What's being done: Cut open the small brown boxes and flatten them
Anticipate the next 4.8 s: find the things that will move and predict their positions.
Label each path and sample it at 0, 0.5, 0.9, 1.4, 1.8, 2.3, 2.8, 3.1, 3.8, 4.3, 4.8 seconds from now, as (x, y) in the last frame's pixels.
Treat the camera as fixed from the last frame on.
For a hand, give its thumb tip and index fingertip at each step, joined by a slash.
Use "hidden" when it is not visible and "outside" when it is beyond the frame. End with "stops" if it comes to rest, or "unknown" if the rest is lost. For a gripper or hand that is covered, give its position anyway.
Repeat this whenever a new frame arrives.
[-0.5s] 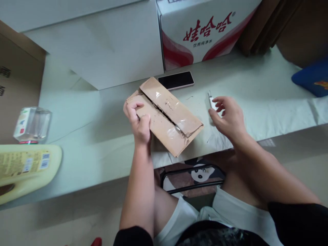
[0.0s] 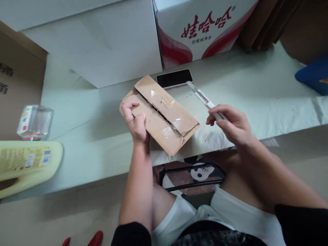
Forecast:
small brown cardboard box: (161, 115) (164, 115) (164, 115) (164, 115) (167, 109) (170, 102) (170, 105) (166, 102) (176, 124) (161, 105) (154, 105)
white utility knife: (206, 102) (218, 156) (209, 153) (214, 121) (217, 105) (215, 103) stops
left hand: (140, 115)/(136, 104) (145, 119)/(140, 110) stops
right hand: (213, 120)/(207, 113) (213, 156)/(206, 161) (208, 159)/(202, 163) unknown

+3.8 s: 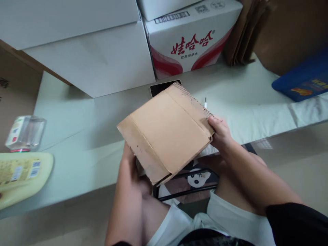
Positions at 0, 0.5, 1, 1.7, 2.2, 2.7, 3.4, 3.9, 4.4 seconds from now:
small brown cardboard box: (165, 132) (151, 115) (140, 117) (274, 18) (235, 26) (222, 37) stops
small brown cardboard box: (55, 75) (55, 75) (55, 75) (55, 75) (55, 75) (55, 75) (50, 65) (47, 84) (125, 141)
left hand: (139, 135)/(143, 140) (112, 123)/(123, 119) (118, 124)/(119, 121) (120, 123)/(126, 123) (120, 122)/(126, 121) (108, 126)/(115, 126) (53, 155)/(64, 152) (48, 162)/(52, 163) (48, 154)/(56, 149)
right hand: (207, 117)/(203, 126) (208, 110)/(206, 106) (192, 126)/(196, 133) (264, 63)/(260, 71) (231, 59)/(236, 54) (218, 78)/(222, 77) (28, 86)/(29, 82) (38, 99)/(38, 99) (147, 157)/(143, 160)

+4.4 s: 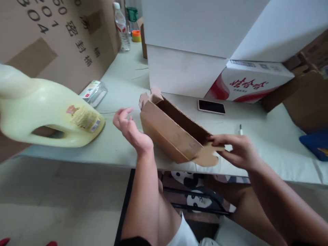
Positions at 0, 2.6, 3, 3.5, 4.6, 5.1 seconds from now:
small brown cardboard box: (175, 131) (197, 126) stops
white utility knife: (241, 133) (241, 133) (241, 133) (241, 133) (261, 152) (256, 154)
left hand: (141, 114)/(143, 113) (189, 115)/(184, 109) (188, 116)/(180, 101) (190, 114)/(184, 108) stops
right hand: (215, 147)/(213, 148) (233, 145)/(226, 133) (227, 146)/(221, 136) (229, 145)/(223, 134) (259, 167)/(260, 164) (249, 162)/(245, 156)

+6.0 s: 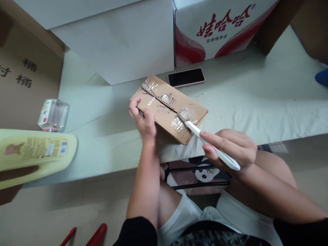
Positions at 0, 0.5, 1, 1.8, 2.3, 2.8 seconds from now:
small brown cardboard box: (169, 110) (170, 109) (170, 109) (170, 110) (175, 104) (175, 102)
white utility knife: (209, 142) (232, 148) (252, 107) (217, 105) stops
left hand: (146, 108)/(138, 100) (147, 107)/(139, 99) (147, 107)/(138, 98) (144, 110)/(138, 99) (129, 107)/(155, 102) (149, 112)/(147, 117)
right hand: (207, 144)/(199, 137) (225, 148)/(212, 137) (226, 121)/(222, 108) (193, 131)/(192, 121) (200, 131)/(201, 105) (200, 126)/(212, 97)

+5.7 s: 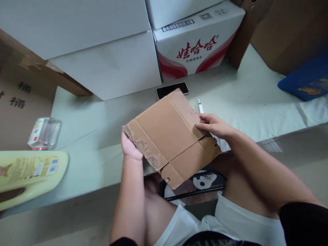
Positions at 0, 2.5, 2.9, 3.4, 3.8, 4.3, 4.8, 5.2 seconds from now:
small brown cardboard box: (172, 138) (241, 49) stops
small brown cardboard box: (69, 83) (69, 83) (69, 83) (62, 81) (58, 108) (132, 137) (159, 132) (160, 131)
left hand: (123, 125)/(140, 122) (129, 123)/(139, 118) (103, 135)/(114, 127) (74, 148)/(80, 143) (62, 160)/(69, 156) (65, 144)/(87, 130) (123, 125)/(119, 118) (128, 125)/(132, 120)

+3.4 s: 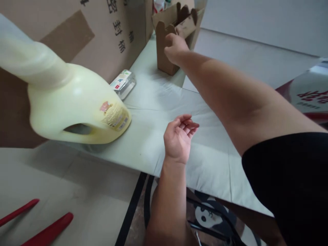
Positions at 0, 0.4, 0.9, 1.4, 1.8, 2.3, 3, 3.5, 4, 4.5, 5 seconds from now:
small brown cardboard box: (172, 46) (168, 70) (252, 149) (269, 158) (264, 156) (257, 133) (255, 140) (263, 154) (253, 150) (281, 149) (267, 141)
white utility knife: (292, 157) (292, 157) (292, 157) (292, 157) (292, 157) (292, 157) (292, 157) (292, 157) (284, 160) (322, 173) outside
left hand: (177, 118)/(186, 118) (163, 123)/(167, 124) (213, 119)/(221, 113) (251, 130)/(245, 119) (237, 130)/(245, 127) (220, 122)/(215, 118) (233, 133)/(221, 133) (253, 132)/(235, 120) (248, 126)/(234, 121) (268, 158)/(263, 143) (290, 192)/(274, 167)
right hand: (167, 47)/(169, 42) (182, 77)/(175, 76) (316, 191)/(318, 178) (318, 189)/(312, 168) (322, 190)/(305, 169) (299, 187)/(269, 162) (318, 184)/(300, 168) (321, 191)/(300, 176) (281, 176)/(274, 167) outside unknown

